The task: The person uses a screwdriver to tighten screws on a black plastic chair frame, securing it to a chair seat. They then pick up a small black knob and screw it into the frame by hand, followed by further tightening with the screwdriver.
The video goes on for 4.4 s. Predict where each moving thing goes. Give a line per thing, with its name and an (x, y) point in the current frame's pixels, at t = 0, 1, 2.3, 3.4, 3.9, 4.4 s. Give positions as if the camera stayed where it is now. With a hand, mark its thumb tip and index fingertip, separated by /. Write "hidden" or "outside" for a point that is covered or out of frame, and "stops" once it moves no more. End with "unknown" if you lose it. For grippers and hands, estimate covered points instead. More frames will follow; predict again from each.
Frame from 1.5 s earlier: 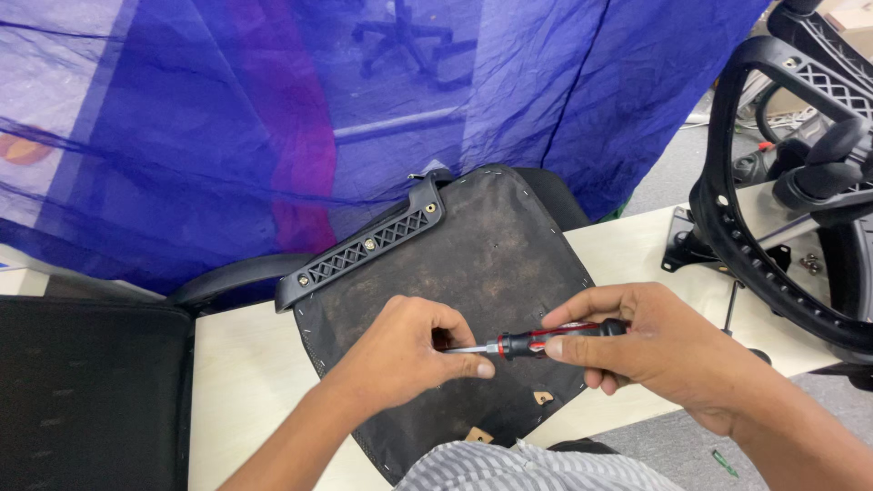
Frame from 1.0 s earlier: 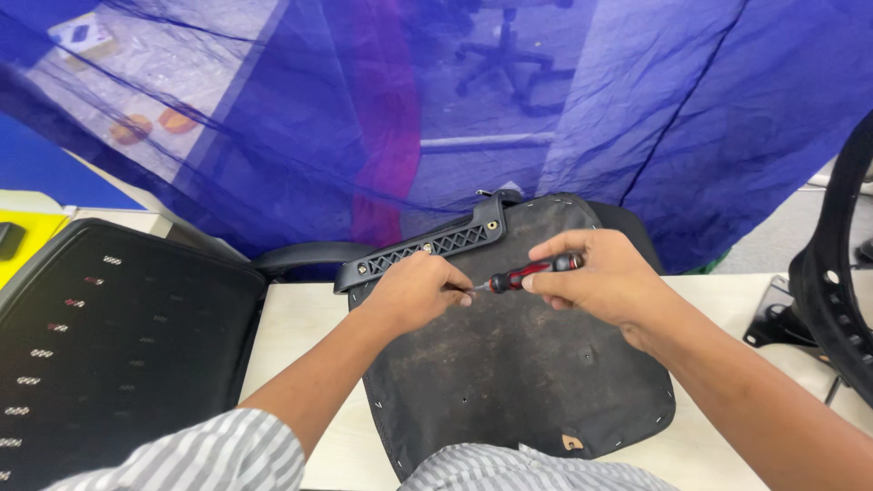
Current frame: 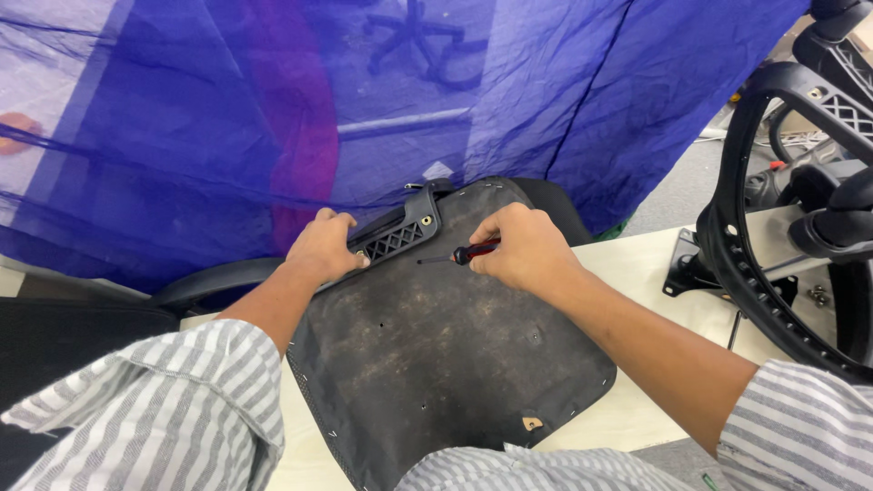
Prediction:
red and black screwdriver: (464, 254) (458, 272) (413, 264) hidden (360, 269) (370, 282)
left hand: (367, 264)/(353, 222) (376, 268)/(331, 257) (369, 277)/(317, 253) (359, 281)/(320, 260) stops
right hand: (477, 266)/(480, 245) (470, 281)/(476, 262) (425, 277)/(418, 251) (378, 308)/(363, 285) (369, 292)/(394, 289) (370, 284)/(390, 325)

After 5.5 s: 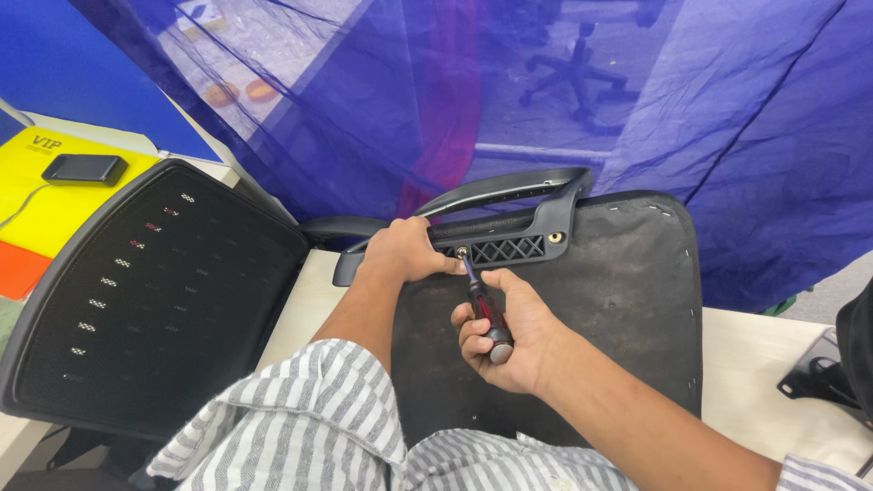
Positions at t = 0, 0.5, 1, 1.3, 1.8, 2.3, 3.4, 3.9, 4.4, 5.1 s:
red and black screwdriver: (484, 308) (482, 305) (482, 311) (489, 304) (494, 309) (495, 310) (495, 318) (495, 274) (480, 262) hidden
black chair seat with armrest frame: (543, 334) (545, 332) (546, 330) (545, 324) (546, 324) (546, 324) (545, 324) (535, 330) (525, 333) (523, 332)
left hand: (464, 275)/(423, 243) (466, 273)/(426, 241) (467, 274)/(429, 240) (468, 274)/(431, 242) (471, 274)/(432, 238) (473, 276)/(432, 238) (473, 275)/(434, 232) (470, 269)/(432, 222) (467, 269)/(432, 239) (458, 261)/(430, 230)
right hand: (488, 279)/(472, 308) (482, 274)/(468, 291) (475, 271)/(469, 303) (497, 274)/(468, 288) (480, 267)/(477, 294) (499, 275)/(471, 298) (490, 299)/(494, 311) (501, 299)/(499, 276) (485, 276)/(492, 267) (471, 307)/(475, 265)

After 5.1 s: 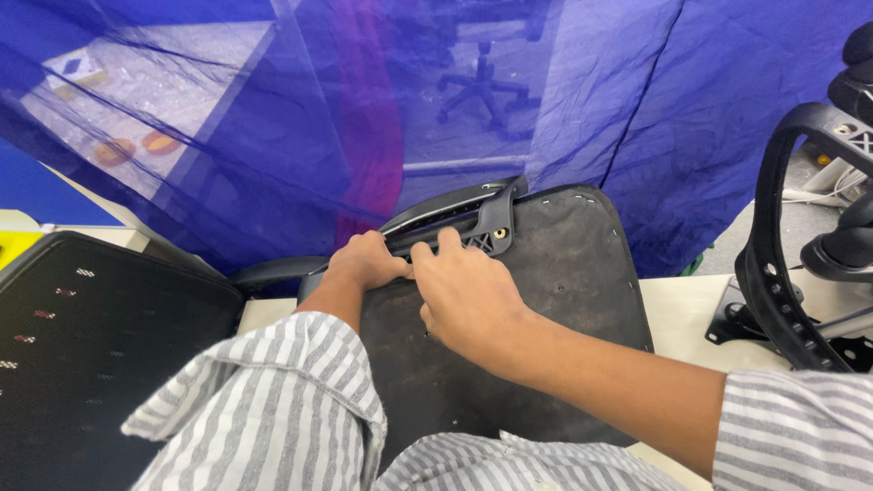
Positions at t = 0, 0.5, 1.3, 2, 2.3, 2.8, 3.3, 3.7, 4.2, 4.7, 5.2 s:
red and black screwdriver: hidden hidden hidden hidden hidden hidden (416, 272) (430, 269) (437, 266) (443, 263) (449, 260)
right hand: (432, 308)/(430, 269) (438, 305)/(394, 255) (395, 273)/(412, 231) (410, 279)/(417, 265) (390, 290)/(422, 268) (393, 273)/(447, 287) (431, 299)/(440, 279) (414, 278)/(448, 285) (420, 281)/(424, 251) (445, 287)/(451, 279) (443, 265)/(459, 261)

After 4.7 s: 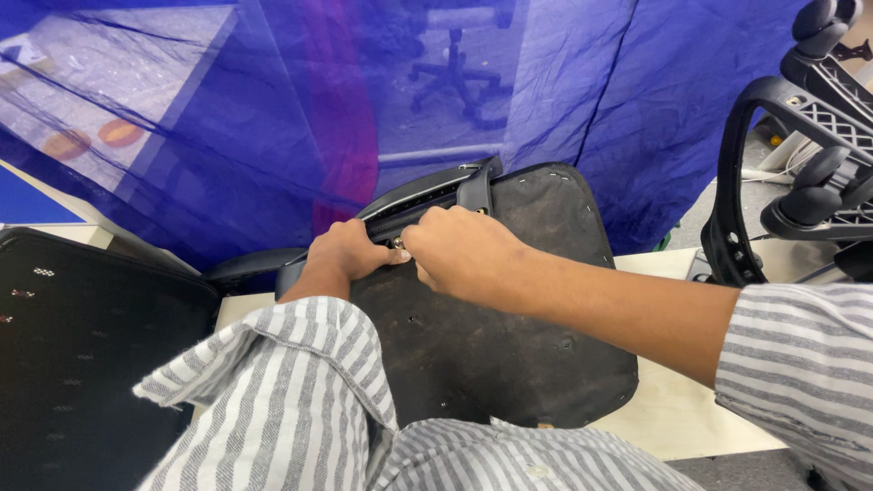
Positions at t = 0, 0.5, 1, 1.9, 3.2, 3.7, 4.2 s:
left hand: (405, 261)/(366, 244) (409, 261)/(363, 248) (409, 261)/(369, 245) (412, 258)/(370, 244) (403, 259)/(365, 251) (382, 252)/(371, 247) (401, 252)/(364, 247)
right hand: (431, 264)/(436, 257) (428, 242)/(444, 238) (440, 260)/(424, 246) (434, 247)/(451, 243) (433, 274)/(424, 269) (407, 273)/(404, 269) (420, 292)/(416, 286)

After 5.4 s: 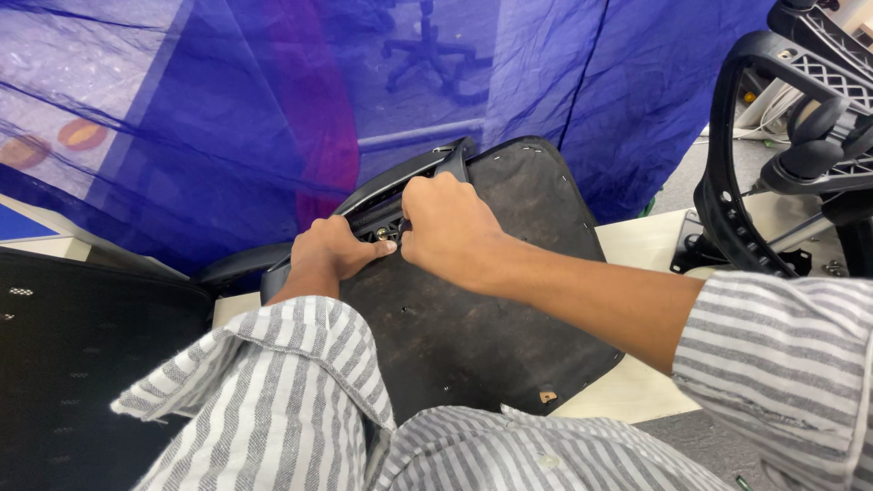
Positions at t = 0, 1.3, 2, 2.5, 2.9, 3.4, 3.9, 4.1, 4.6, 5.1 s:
red and black screwdriver: (404, 228) hidden (442, 236) (572, 300) (570, 340) (467, 288) (427, 259) (396, 245) (336, 280) (284, 275)
left hand: (393, 251)/(347, 245) (392, 248)/(348, 242) (398, 257)/(345, 237) (364, 273)/(342, 219) (290, 268)/(330, 238) (326, 282)/(323, 232) (320, 272)/(322, 236) (292, 257)/(312, 229) (298, 247)/(296, 241) (301, 254)/(288, 245)
right hand: (411, 234)/(420, 216) (405, 248)/(402, 244) (450, 241)/(460, 233) (584, 291)/(579, 309) (582, 336)/(575, 345) (483, 303)/(485, 286) (435, 273)/(435, 252) (408, 262)/(404, 239) (338, 304)/(328, 272) (335, 303)/(312, 299)

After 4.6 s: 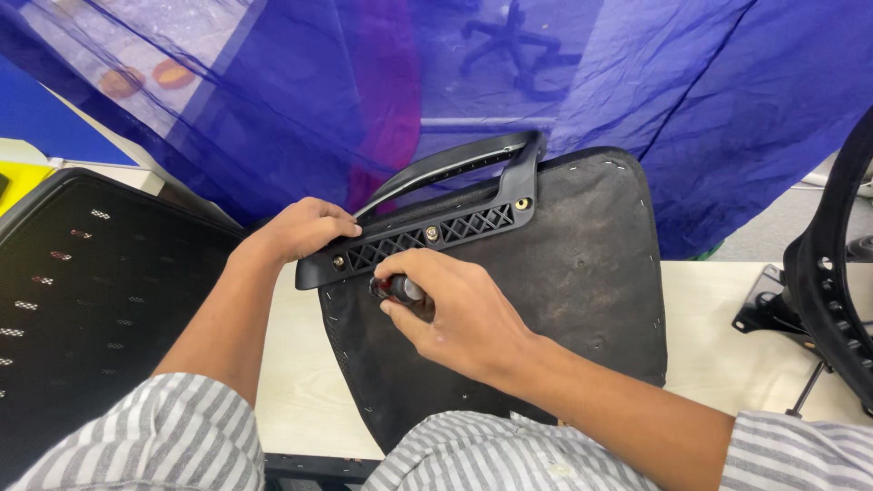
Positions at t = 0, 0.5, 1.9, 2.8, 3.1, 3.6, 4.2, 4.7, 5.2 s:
red and black screwdriver: (391, 286) (341, 276) hidden (337, 291) (355, 305) (360, 338) (371, 314) (368, 345) (375, 333)
left hand: (351, 232)/(349, 225) (354, 242)/(341, 229) (360, 242)/(346, 227) (360, 247)/(345, 230) (362, 246)/(350, 231) (366, 247)/(352, 231) stops
right hand: (389, 313)/(385, 277) (388, 313)/(366, 308) (349, 346)/(327, 329) (348, 358)/(368, 338) (343, 337)/(358, 354) (342, 298)/(341, 331) (368, 287)/(346, 310) (345, 305)/(342, 330) (360, 293)/(346, 320)

